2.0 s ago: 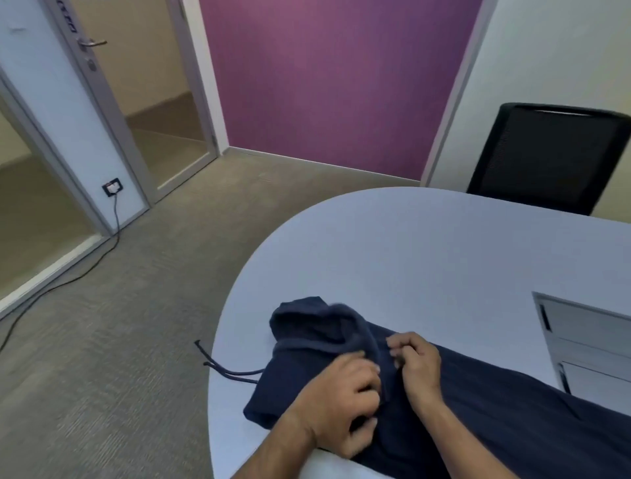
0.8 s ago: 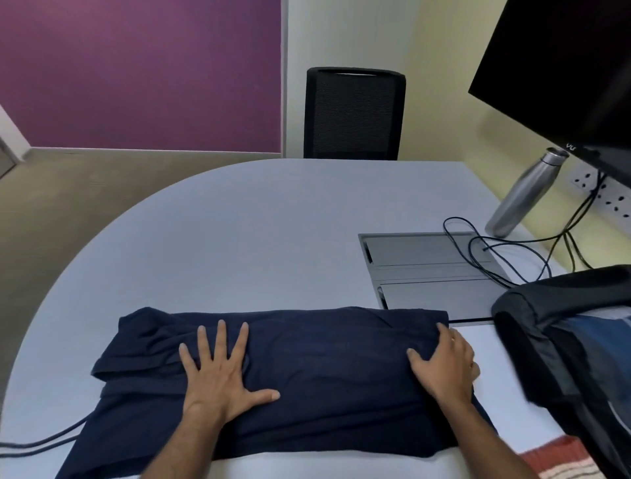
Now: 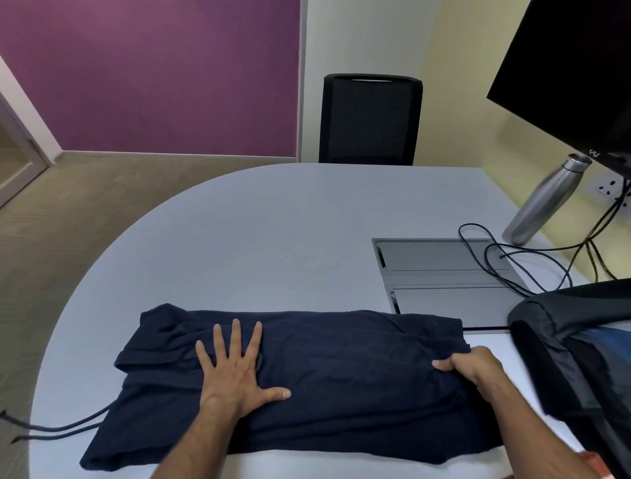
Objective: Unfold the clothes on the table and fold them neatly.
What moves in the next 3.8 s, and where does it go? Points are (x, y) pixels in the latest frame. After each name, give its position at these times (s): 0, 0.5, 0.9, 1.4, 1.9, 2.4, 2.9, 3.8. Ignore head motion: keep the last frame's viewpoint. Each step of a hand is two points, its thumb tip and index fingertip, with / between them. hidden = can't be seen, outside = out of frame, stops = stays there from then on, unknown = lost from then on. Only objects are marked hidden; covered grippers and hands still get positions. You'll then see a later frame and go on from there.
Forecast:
navy blue hoodie: (301, 387) (302, 388) (252, 384) (242, 378) (199, 380) (215, 379) (229, 346) (289, 314)
left hand: (293, 388)/(251, 322) (303, 389)/(282, 319) (361, 295)/(354, 310) (215, 341)/(240, 305) (112, 367)/(121, 333) (186, 361)/(171, 328) (186, 317)/(182, 340) (248, 323)/(234, 325)
right hand: (432, 369)/(454, 367) (425, 342)/(433, 325) (348, 321)/(338, 318) (308, 323)/(311, 311) (250, 374)/(277, 336) (248, 380)/(268, 367) (258, 313)/(257, 284) (284, 417)/(277, 365)

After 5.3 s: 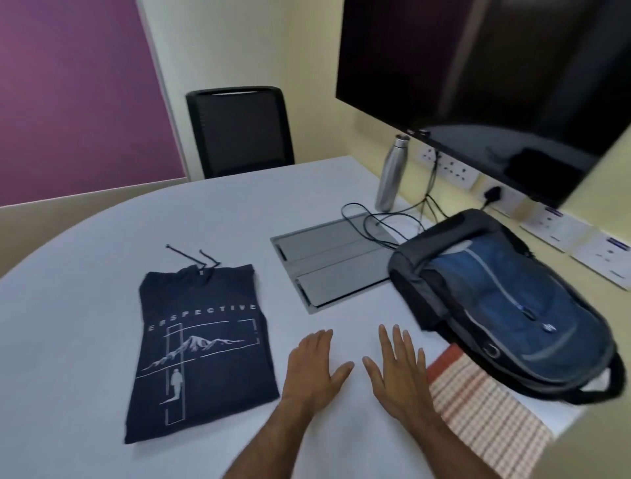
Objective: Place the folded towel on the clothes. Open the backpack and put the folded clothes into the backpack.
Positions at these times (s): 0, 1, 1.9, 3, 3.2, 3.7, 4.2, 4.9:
red and white striped towel: (488, 415) (447, 418) (425, 414) (201, 312) (199, 323) (205, 320) stops
left hand: (350, 359)/(328, 327) (417, 404)/(398, 396) (389, 386)/(379, 369) (155, 327)/(151, 285) (155, 336)/(148, 302) (185, 324)/(161, 304) (185, 337)/(159, 316) (261, 321)/(245, 291)
right hand: (370, 358)/(385, 326) (405, 401)/(429, 378) (442, 398)/(450, 402) (237, 292)/(230, 281) (231, 304)/(241, 289) (206, 316)/(233, 293) (208, 327)/(234, 301) (316, 311)/(338, 288)

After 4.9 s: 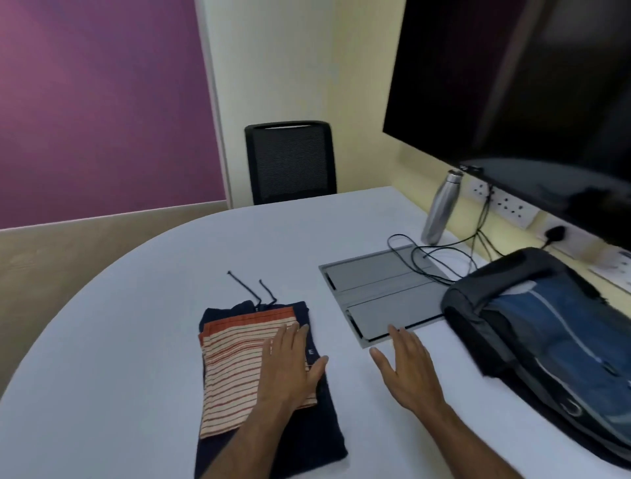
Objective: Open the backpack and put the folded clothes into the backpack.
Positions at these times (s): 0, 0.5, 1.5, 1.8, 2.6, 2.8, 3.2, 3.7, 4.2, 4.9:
blue and gray backpack: (557, 341) (557, 341) (536, 354) (518, 355) (487, 353) (490, 352) (481, 355) (476, 359) (479, 362) (492, 366)
left hand: (330, 355)/(309, 321) (520, 384)/(501, 350) (525, 395)/(527, 369) (481, 375)/(492, 354) (468, 361)/(450, 338) (524, 366)/(497, 356) (578, 407)/(543, 379) (560, 399)/(539, 385) (555, 398)/(532, 382) (554, 449)/(532, 414)
right hand: (383, 348)/(400, 324) (615, 349)/(629, 346) (614, 377)/outside (594, 391)/(612, 387) (547, 418)/(537, 395) (570, 414)/(588, 423) (580, 375)/(597, 377) (592, 382)/(594, 378) (594, 434)/(594, 432) outside

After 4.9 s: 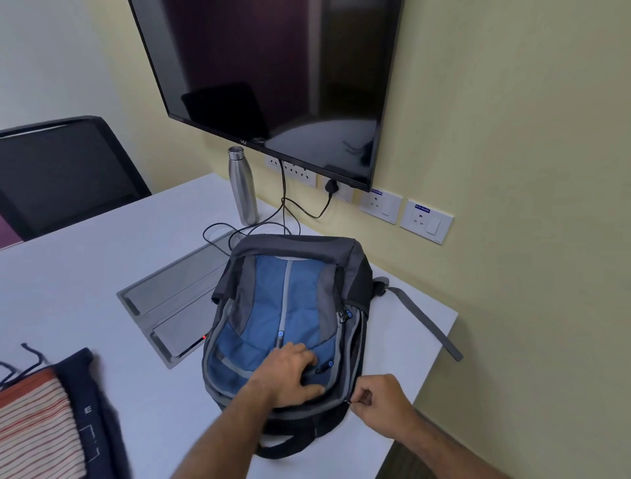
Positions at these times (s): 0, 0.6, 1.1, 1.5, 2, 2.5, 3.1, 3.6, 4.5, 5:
blue and gray backpack: (288, 331) (279, 338) (272, 336) (274, 334) (274, 337) (288, 342) (286, 344) (283, 334) (293, 326) (218, 307)
left hand: (323, 389)/(315, 362) (296, 385)/(285, 380) (264, 412)/(254, 410) (266, 424)/(249, 422) (258, 428)/(252, 427) (216, 406)/(219, 410) (219, 408)/(222, 410) (213, 366)/(216, 366) (213, 324)/(212, 323) (56, 401)/(34, 392)
right hand: (357, 405)/(355, 409) (299, 437)/(298, 441) (285, 415)/(284, 404) (286, 433)/(290, 415) (295, 422)/(298, 411) (326, 416)/(330, 408) (242, 408)/(245, 400) (249, 383)/(251, 374) (253, 393)/(267, 384) (134, 397)/(150, 381)

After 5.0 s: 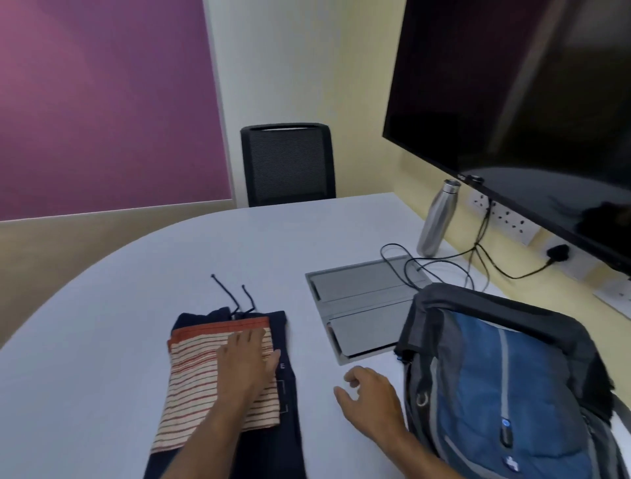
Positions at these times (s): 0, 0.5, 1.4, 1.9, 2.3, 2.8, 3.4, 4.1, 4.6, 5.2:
navy blue hoodie: (266, 439) (271, 384) (191, 334) (198, 372) (194, 373) (196, 372) (197, 385) (316, 397) (554, 460) outside
red and white striped towel: (212, 383) (223, 383) (243, 362) (238, 367) (239, 364) (241, 359) (254, 349) (381, 337) outside outside
blue and gray backpack: (508, 395) (508, 395) (508, 395) (508, 395) (508, 395) (508, 395) (508, 395) (508, 395) (508, 395) (503, 415)
left hand: (277, 351)/(263, 334) (266, 391)/(223, 369) (227, 359)/(256, 323) (239, 370)/(232, 331) (235, 368)/(228, 329) (231, 370)/(225, 328) (201, 343)/(201, 328) (291, 343)/(280, 299) (458, 397)/(437, 339) outside
right hand: (336, 384)/(344, 375) (228, 352)/(237, 309) (246, 389)/(258, 386) (248, 437)/(228, 374) (247, 426)/(225, 373) (226, 386)/(219, 360) (269, 398)/(241, 355) (400, 394)/(382, 332) outside outside

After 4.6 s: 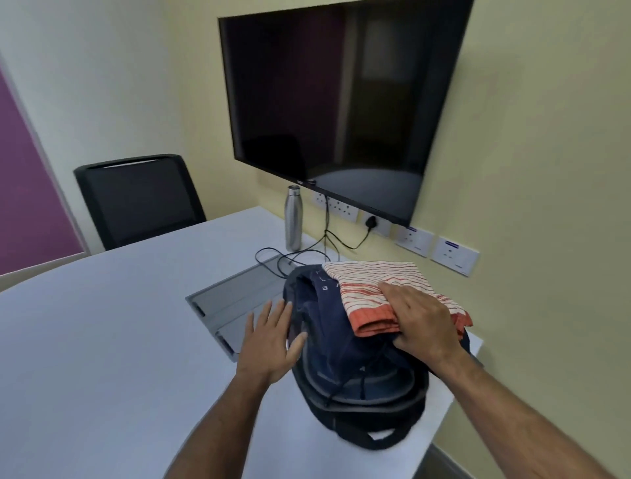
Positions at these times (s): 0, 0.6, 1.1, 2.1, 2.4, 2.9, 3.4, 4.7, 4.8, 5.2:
navy blue hoodie: (340, 331) (452, 370) (477, 387) (361, 374) (368, 386) (364, 387) (358, 375) (374, 379) (376, 376) (379, 374)
red and white striped towel: (392, 294) (525, 352) (559, 378) (407, 374) (422, 363) (383, 327) (378, 321) (386, 337) stops
blue and gray backpack: (365, 375) (364, 338) (387, 347) (383, 307) (384, 302) (395, 285) (393, 278) (404, 345) stops
left hand: (304, 330)/(290, 300) (370, 411)/(365, 388) (384, 303)/(365, 303) (380, 243)/(362, 252) (387, 248)/(368, 258) (390, 254)/(367, 264) (387, 253)/(363, 261) (388, 282)/(364, 285) stops
right hand: (401, 335)/(385, 288) (510, 392)/(507, 343) (534, 433)/(538, 370) (423, 456)/(386, 392) (432, 460)/(399, 388) (388, 386)/(364, 346) (387, 382)/(370, 340) (403, 422)/(395, 418) (391, 425)/(381, 415) (361, 406)/(375, 413)

